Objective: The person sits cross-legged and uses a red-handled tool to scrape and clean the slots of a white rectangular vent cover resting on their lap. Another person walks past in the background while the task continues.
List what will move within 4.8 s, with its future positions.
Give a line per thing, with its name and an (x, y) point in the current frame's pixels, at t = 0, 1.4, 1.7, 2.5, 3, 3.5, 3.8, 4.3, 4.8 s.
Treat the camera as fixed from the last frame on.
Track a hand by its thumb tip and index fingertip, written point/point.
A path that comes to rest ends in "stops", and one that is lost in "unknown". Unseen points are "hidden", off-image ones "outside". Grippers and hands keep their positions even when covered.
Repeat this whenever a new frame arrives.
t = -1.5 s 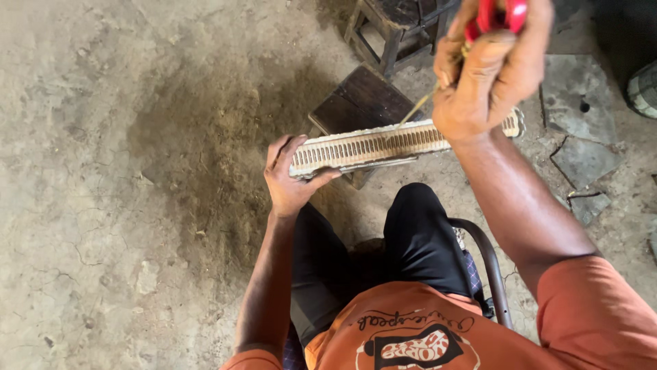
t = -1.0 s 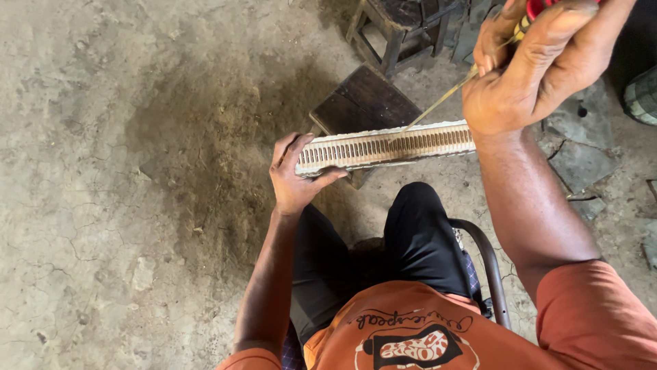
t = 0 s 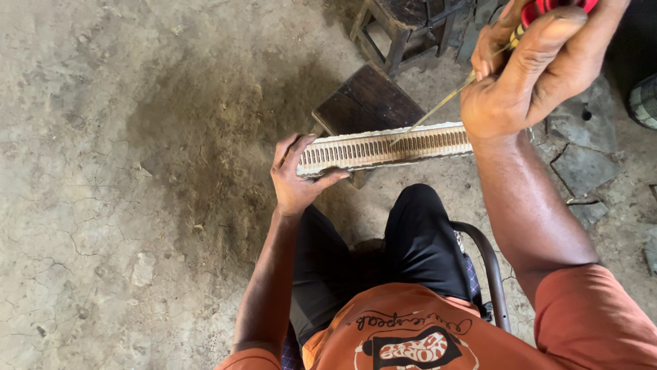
red-handled rod tool: (513, 37) (433, 113) (407, 123) (410, 109) (407, 127) (409, 114) (423, 118) (404, 125) (403, 120)
right hand: (559, 41)/outside (416, 108)/(433, 74) (392, 122)/(403, 98) (392, 115)/(397, 84) (391, 133)/(399, 106) (392, 119)/(398, 85) (406, 117)/(408, 85) (389, 131)/(395, 101) (382, 126)/(389, 92)

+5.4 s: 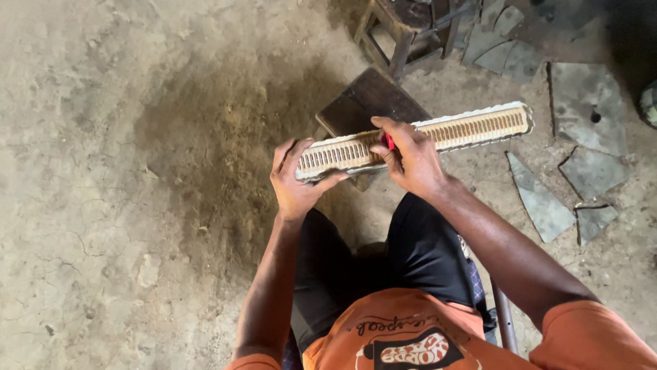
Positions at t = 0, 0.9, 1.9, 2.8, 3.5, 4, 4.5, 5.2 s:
red-handled rod tool: (388, 141) (412, 127) (432, 93) (556, 66) (534, 71) (521, 77) (432, 121) (387, 147)
left hand: (345, 172)/(310, 141) (345, 172)/(311, 140) (347, 172)/(314, 141) (350, 176)/(318, 142) (350, 178)/(318, 143) (350, 177)/(317, 142) (348, 175)/(314, 143) (376, 174)/(358, 124)
right hand: (376, 145)/(378, 116) (396, 133)/(406, 102) (416, 90)/(424, 56) (623, 36)/(582, 22) (584, 28)/outside (570, 21)/outside (422, 103)/(419, 94) (378, 143)/(380, 130)

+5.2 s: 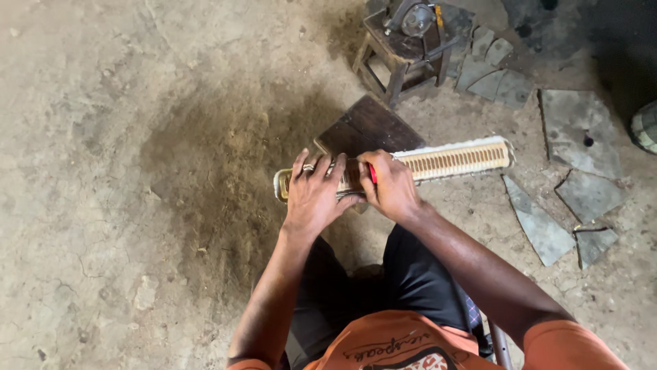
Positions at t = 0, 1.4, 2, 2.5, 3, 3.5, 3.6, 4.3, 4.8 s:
red-handled rod tool: (372, 174) (409, 134) (406, 150) (394, 153) (422, 129) (378, 158) (380, 156) (414, 140) (384, 158)
left hand: (363, 199)/(343, 153) (374, 191)/(352, 144) stops
right hand: (363, 170)/(364, 157) (393, 120)/(395, 113) (389, 141)/(390, 132) (379, 139)/(382, 131) (404, 107)/(405, 103) (368, 151)/(365, 140) (369, 151)/(367, 139) (397, 124)/(396, 111) (371, 149)/(370, 140)

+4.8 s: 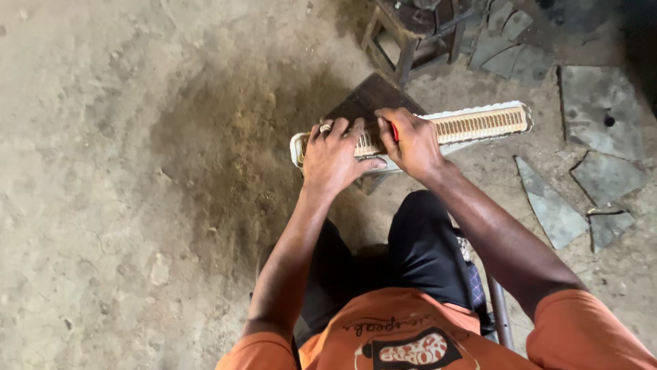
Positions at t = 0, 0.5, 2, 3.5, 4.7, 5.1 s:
red-handled rod tool: (394, 132) (445, 104) (398, 139) (412, 131) (543, 58) (535, 54)
right hand: (381, 123)/(380, 113) (425, 76)/(421, 69) (386, 124)/(385, 114) (401, 101)/(400, 96) outside outside

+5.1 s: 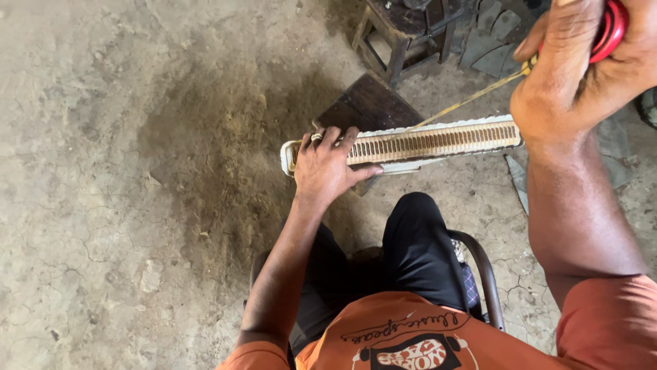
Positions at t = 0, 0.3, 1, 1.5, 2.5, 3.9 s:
red-handled rod tool: (530, 66) (528, 68) (448, 93) (395, 138) (387, 137) (429, 101)
right hand: (578, 0)/outside (570, 3)/outside (428, 59)/(424, 51) (375, 133)/(376, 115) (381, 150)/(379, 125) (426, 109)/(438, 75)

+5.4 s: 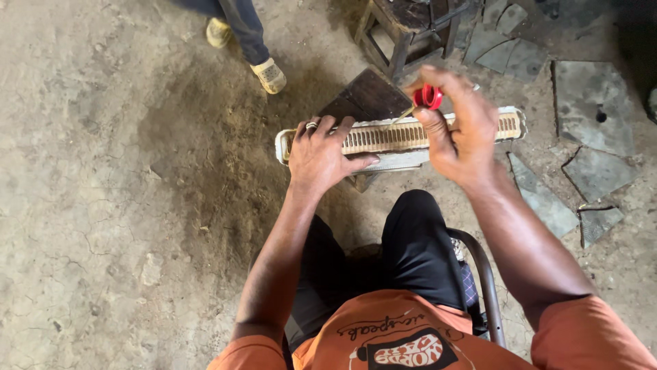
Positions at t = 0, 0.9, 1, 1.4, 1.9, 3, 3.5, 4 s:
red-handled rod tool: (424, 100) (426, 107) (412, 114) (393, 130) (387, 127) (507, 45) (505, 43) (479, 53)
right hand: (414, 107)/(420, 82) (422, 115)/(430, 88) (402, 121)/(405, 99) (388, 135)/(386, 111) (389, 132)/(381, 111) (561, 28)/outside (546, 35)/outside (483, 46)/outside

